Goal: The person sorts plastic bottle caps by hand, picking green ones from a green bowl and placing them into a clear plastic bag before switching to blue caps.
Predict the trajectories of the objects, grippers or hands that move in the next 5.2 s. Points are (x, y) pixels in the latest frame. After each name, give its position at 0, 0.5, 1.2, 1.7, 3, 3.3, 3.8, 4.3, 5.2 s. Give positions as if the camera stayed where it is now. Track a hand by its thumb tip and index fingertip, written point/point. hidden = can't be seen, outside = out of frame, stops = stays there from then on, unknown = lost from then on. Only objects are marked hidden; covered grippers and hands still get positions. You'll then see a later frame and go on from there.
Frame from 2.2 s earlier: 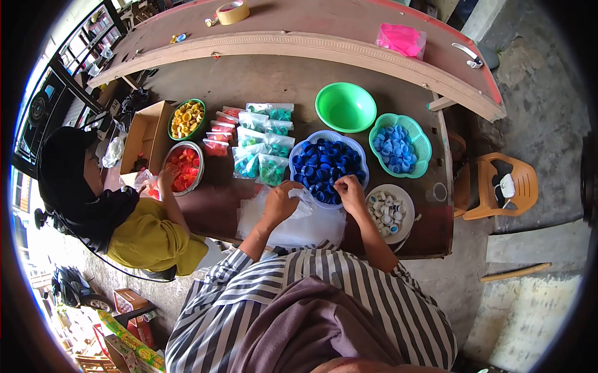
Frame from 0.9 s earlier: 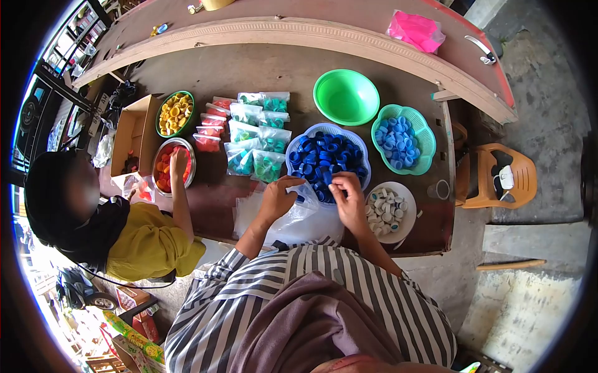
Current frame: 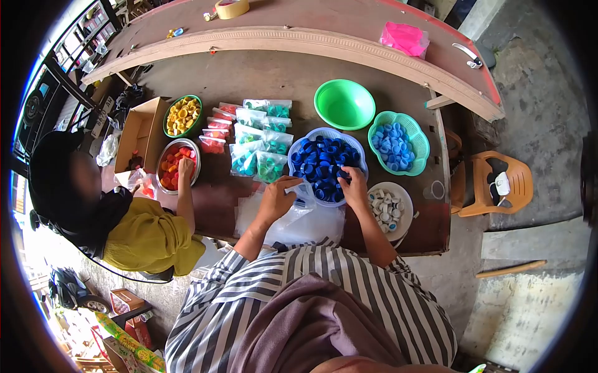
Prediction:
clear plastic bag: (301, 200) (304, 198) (315, 197) (315, 208) (300, 203) (298, 207) (297, 192) (298, 199) (261, 187)
blue bottle cap: (299, 202) (302, 201) hidden hidden hidden (271, 218) (275, 205) (279, 212) hidden
dark blue bottle cap: (342, 174) (340, 176) hidden hidden hidden (302, 223) (306, 212) (308, 219) (321, 207)
left hand: (291, 195)/(301, 181) (293, 191)/(303, 179) (300, 191)/(311, 178) (296, 207)/(308, 191) (278, 197)/(295, 183) (281, 193)/(295, 184) (279, 174)/(294, 164) (280, 182)/(295, 173) (249, 170)/(263, 156)
right hand: (339, 178)/(344, 167) (344, 177)/(343, 166) (304, 217)/(304, 203) (307, 226)/(311, 214) (290, 219)/(290, 208) (289, 223)/(295, 213) (292, 211)/(304, 199) (295, 217)/(305, 209) (308, 218)/(322, 201)

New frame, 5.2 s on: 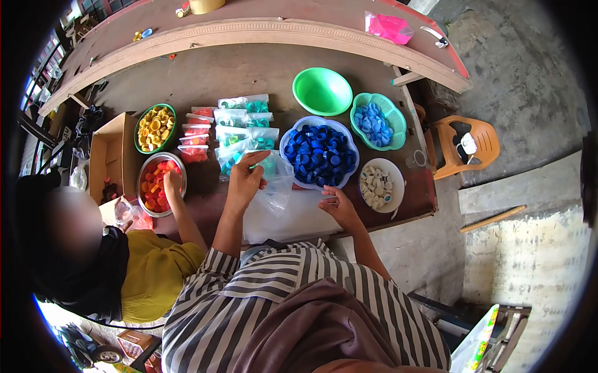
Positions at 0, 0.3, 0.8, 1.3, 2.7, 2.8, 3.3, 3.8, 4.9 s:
clear plastic bag: (275, 185) (277, 186) (276, 185) (276, 175) (281, 170) (284, 171) (295, 185) (294, 189) (279, 188)
left hand: (259, 170)/(269, 153) (261, 168)/(271, 153) (261, 171)/(269, 155) (263, 162)/(272, 149) (273, 151)/(284, 142) (277, 151)/(286, 142) (290, 163)/(299, 156) (284, 172)/(293, 163) (270, 172)/(278, 161)
right hand: (319, 206)/(325, 187) (331, 201)/(335, 188) (334, 204)/(335, 194) (351, 262)/(355, 260) (346, 248)/(349, 243) (347, 251)/(350, 246) (344, 265)/(347, 261) (357, 251)/(361, 247) (346, 234)/(356, 229)

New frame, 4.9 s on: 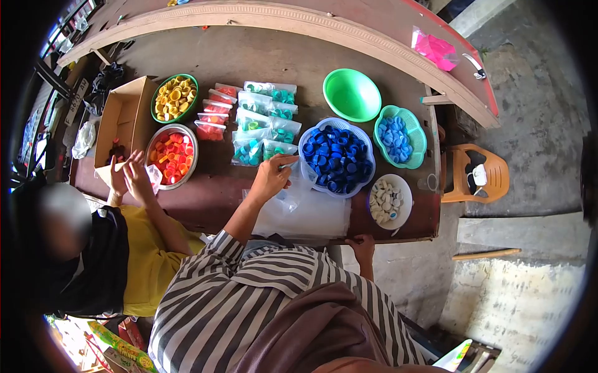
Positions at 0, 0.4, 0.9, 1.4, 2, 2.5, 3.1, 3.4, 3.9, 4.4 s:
clear plastic bag: (292, 187) (292, 194) (288, 193) (288, 185) (296, 188) (293, 184) (299, 183) (305, 184) (300, 181) (300, 176)
right hand: (345, 241)/(356, 239) (346, 240)/(357, 237) (353, 200)/(357, 196) (346, 168)/(350, 156) (322, 170)/(329, 155) (335, 178)/(338, 170) (333, 174)/(340, 168) (337, 169)/(345, 163) (333, 179)/(336, 173) (337, 174)/(340, 169)

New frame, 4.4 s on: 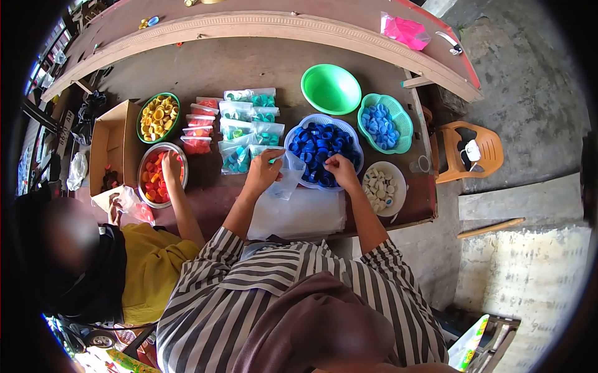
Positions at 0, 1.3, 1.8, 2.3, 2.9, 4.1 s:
clear plastic bag: (288, 175) (289, 167) (305, 165) (320, 162) (325, 152) (309, 166)
blue bottle cap: hidden hidden hidden (296, 177) hidden (285, 188)
left hand: (279, 160)/(284, 153) (277, 155)/(285, 145) (302, 148)/(304, 136) (296, 190)/(291, 168) (327, 139)/(318, 116) (276, 177)/(266, 175)
right hand: (326, 168)/(328, 164) (334, 152)/(334, 139) (297, 173)/(291, 166) (325, 160)/(312, 157) (330, 157)/(312, 154) (330, 164)/(323, 161)

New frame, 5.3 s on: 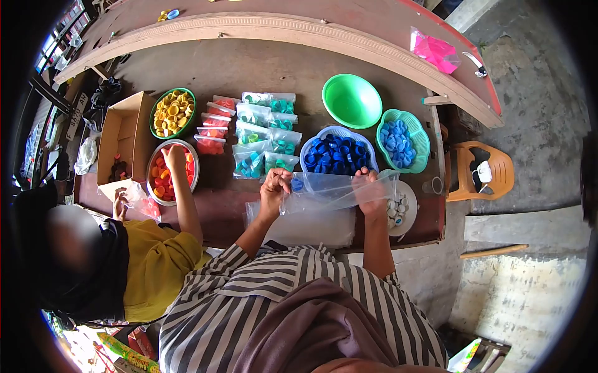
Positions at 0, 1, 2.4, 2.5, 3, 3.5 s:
clear plastic bag: (335, 191) (315, 191) (298, 182) (297, 180) (300, 180) (301, 185)
left hand: (292, 185)/(288, 191) (309, 196)/(307, 186) (292, 186)/(303, 178) (289, 185)/(301, 175) (297, 185)/(303, 173) (301, 193)/(308, 174)
right hand: (376, 177)/(373, 180) (323, 193)/(327, 180) (333, 176)/(334, 170) (338, 171)/(340, 166) (349, 168)/(349, 167) (349, 174)/(346, 172)

